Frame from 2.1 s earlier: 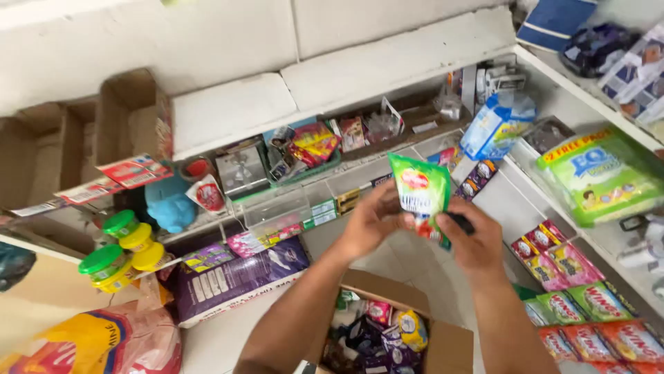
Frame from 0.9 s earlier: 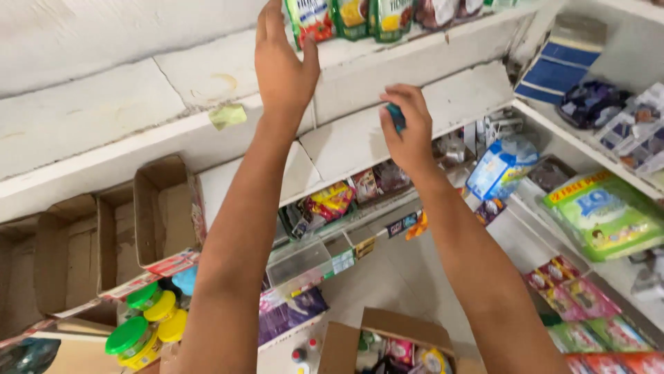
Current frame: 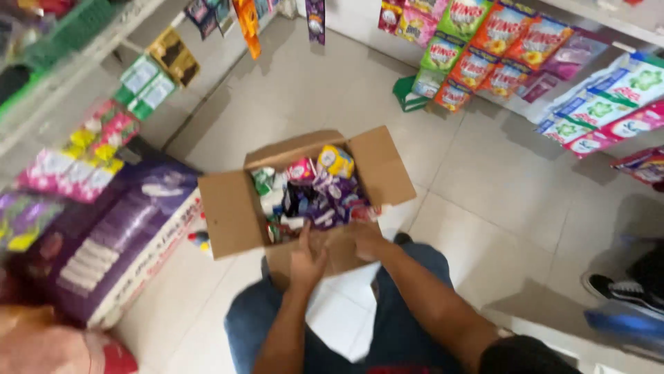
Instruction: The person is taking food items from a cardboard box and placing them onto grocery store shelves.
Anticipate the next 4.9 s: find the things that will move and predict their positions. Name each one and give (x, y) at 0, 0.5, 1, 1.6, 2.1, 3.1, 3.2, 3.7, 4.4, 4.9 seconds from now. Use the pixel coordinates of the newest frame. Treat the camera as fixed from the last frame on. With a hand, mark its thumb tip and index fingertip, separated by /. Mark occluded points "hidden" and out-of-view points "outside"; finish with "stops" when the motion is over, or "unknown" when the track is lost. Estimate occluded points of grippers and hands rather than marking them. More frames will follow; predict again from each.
green and white Silver Swan vinegar pouch: (264, 181) (264, 181) (264, 181) (264, 181) (264, 181) (270, 201) (275, 208) (337, 276) (349, 273) (332, 262)
small blue wiping cloth: hidden hidden hidden hidden hidden hidden hidden hidden (377, 243) (331, 288)
left hand: (326, 251)/(309, 225) (332, 265)/(317, 239) (324, 249)/(308, 223) (323, 253)/(322, 252) (298, 238)/(299, 238) (280, 198)/(266, 207) (266, 220)/(267, 222) (315, 262)/(327, 254) (346, 274)/(346, 266) (301, 263)/(331, 255)
right hand: (357, 246)/(342, 233) (369, 251)/(361, 236) (359, 231)/(346, 218) (366, 253)/(359, 248) (379, 238)/(367, 228) (366, 250)/(360, 241) (363, 246)/(357, 236) (335, 264)/(328, 246) (383, 216)/(385, 227) (340, 297)/(317, 282)

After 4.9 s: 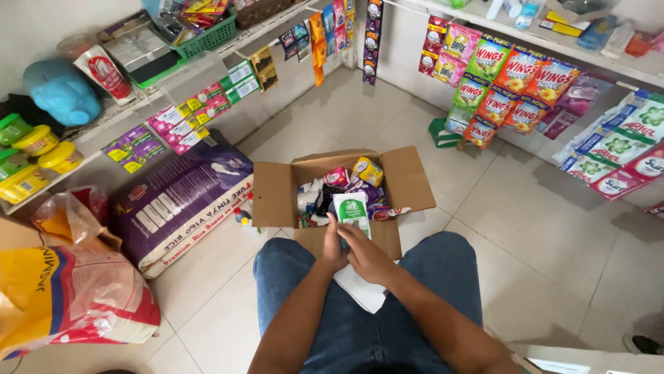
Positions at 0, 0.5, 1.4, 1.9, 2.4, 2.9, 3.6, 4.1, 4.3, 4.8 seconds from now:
green and white Silver Swan vinegar pouch: (353, 215) (353, 222) (347, 218) (351, 219) (351, 222) (360, 211) (363, 216) (361, 220) (365, 223) (372, 226)
small blue wiping cloth: (347, 239) (353, 241) (366, 233) (375, 224) (375, 218) (408, 201) (367, 216) (358, 246) (360, 235) hidden
left hand: (326, 213)/(352, 214) (327, 216)/(351, 215) (343, 221)/(338, 207) (355, 222)/(324, 209) (332, 211)/(345, 209) (305, 215)/(347, 198) (337, 209)/(354, 196) (341, 212)/(356, 205) (350, 215)/(358, 210) (352, 219)/(370, 219)
right hand: (353, 252)/(336, 227) (360, 248)/(347, 236) (371, 241)/(371, 231) (379, 232)/(381, 223) (380, 227)/(381, 221) (409, 214)/(413, 205) (363, 233)/(361, 215) (359, 249)/(349, 240) (362, 244)/(355, 234) (362, 240)/(356, 230)

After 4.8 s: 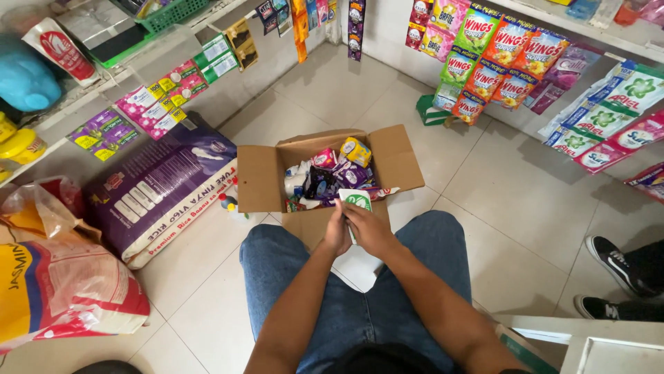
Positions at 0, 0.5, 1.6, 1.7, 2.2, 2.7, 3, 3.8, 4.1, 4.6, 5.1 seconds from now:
green and white Silver Swan vinegar pouch: (356, 206) (332, 203) (348, 204) (355, 211) (341, 209) (156, 148) outside hidden hidden hidden (3, 152)
small blue wiping cloth: hidden hidden (348, 207) (358, 200) (340, 216) (157, 169) outside hidden hidden hidden outside
left hand: (335, 200)/(354, 198) (306, 199)/(324, 187) (325, 196)/(342, 188) (334, 196)/(350, 189) (324, 202)/(332, 192) (110, 139)/(116, 124) unknown
right hand: (346, 220)/(340, 211) (338, 235)/(328, 233) (344, 214)/(339, 206) (355, 203)/(351, 198) (347, 230)/(336, 222) (185, 185)/(156, 175) outside unknown

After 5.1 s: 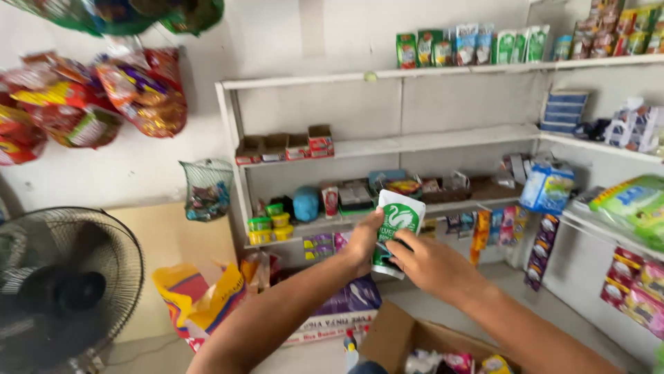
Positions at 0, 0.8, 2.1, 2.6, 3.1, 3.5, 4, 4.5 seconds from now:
green and white Silver Swan vinegar pouch: (396, 230) (389, 242) outside outside outside outside outside outside
small blue wiping cloth: (386, 252) (377, 285) outside outside outside outside outside outside
left hand: (377, 205)/(391, 215) (367, 222)/(387, 229) outside outside outside outside outside outside
right hand: (398, 260)/(389, 243) (387, 303)/(374, 290) outside outside outside outside outside outside

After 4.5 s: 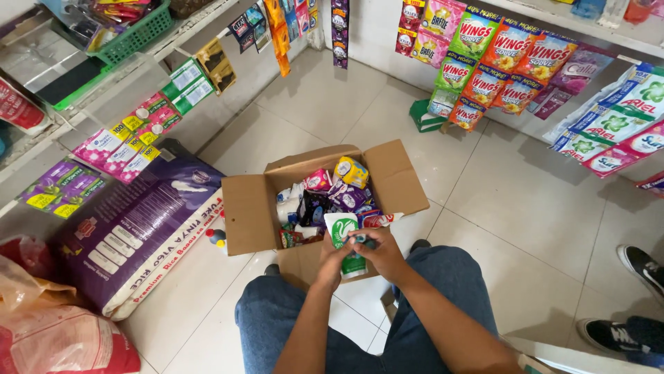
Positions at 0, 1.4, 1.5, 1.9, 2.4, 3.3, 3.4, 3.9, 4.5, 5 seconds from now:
green and white Silver Swan vinegar pouch: (345, 242) (349, 244) (349, 244) (347, 244) (346, 243) (346, 246) (339, 243) (333, 244) (316, 233) (332, 231)
small blue wiping cloth: (364, 241) (369, 241) (369, 241) (369, 241) (372, 242) hidden hidden hidden (344, 247) (357, 248)
left hand: (359, 238)/(345, 228) (364, 238)/(351, 233) (363, 237)/(351, 232) (360, 234)/(348, 231) (359, 233)/(346, 232) (338, 227)/(338, 228) (328, 224)/(329, 225) (317, 224)/(324, 226) (297, 227)/(311, 220) (319, 226)/(330, 216)
right hand: (352, 245)/(349, 233) (353, 243)/(356, 233) (353, 243)/(356, 233) (354, 242)/(357, 232) (354, 240)/(357, 233) (345, 257)/(339, 247) (349, 264)/(334, 249) (362, 259)/(338, 243) (353, 256)/(340, 236) (350, 251)/(353, 240)

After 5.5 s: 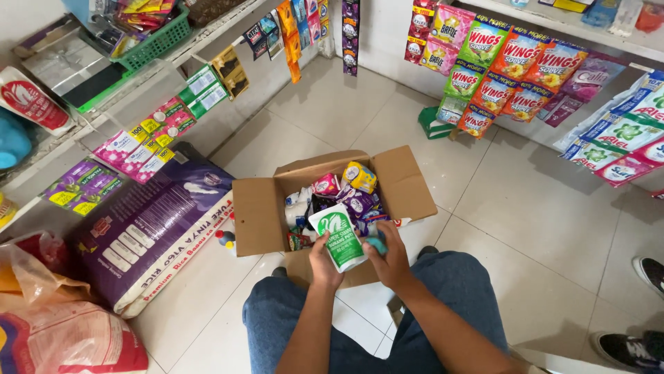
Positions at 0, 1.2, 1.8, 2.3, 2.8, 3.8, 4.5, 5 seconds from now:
green and white Silver Swan vinegar pouch: (338, 237) (351, 243) (353, 244) (357, 245) (359, 247) (347, 241) (346, 234) (323, 232)
small blue wiping cloth: (375, 244) (382, 229) (379, 232) (377, 237) (413, 219) (361, 244) (358, 253) (363, 251)
left hand: (328, 234)/(332, 224) (363, 249)/(348, 231) (366, 252)/(351, 232) (372, 254)/(357, 233) (372, 254)/(359, 235) (357, 239)/(348, 231) (349, 242)/(342, 225) (312, 232)/(317, 218)
right hand: (365, 244)/(374, 228) (372, 228)/(378, 213) (370, 227)/(368, 230) (365, 237)/(370, 239) (405, 213)/(407, 215) (357, 251)/(352, 235) (349, 258)/(349, 239) (359, 253)/(357, 243)

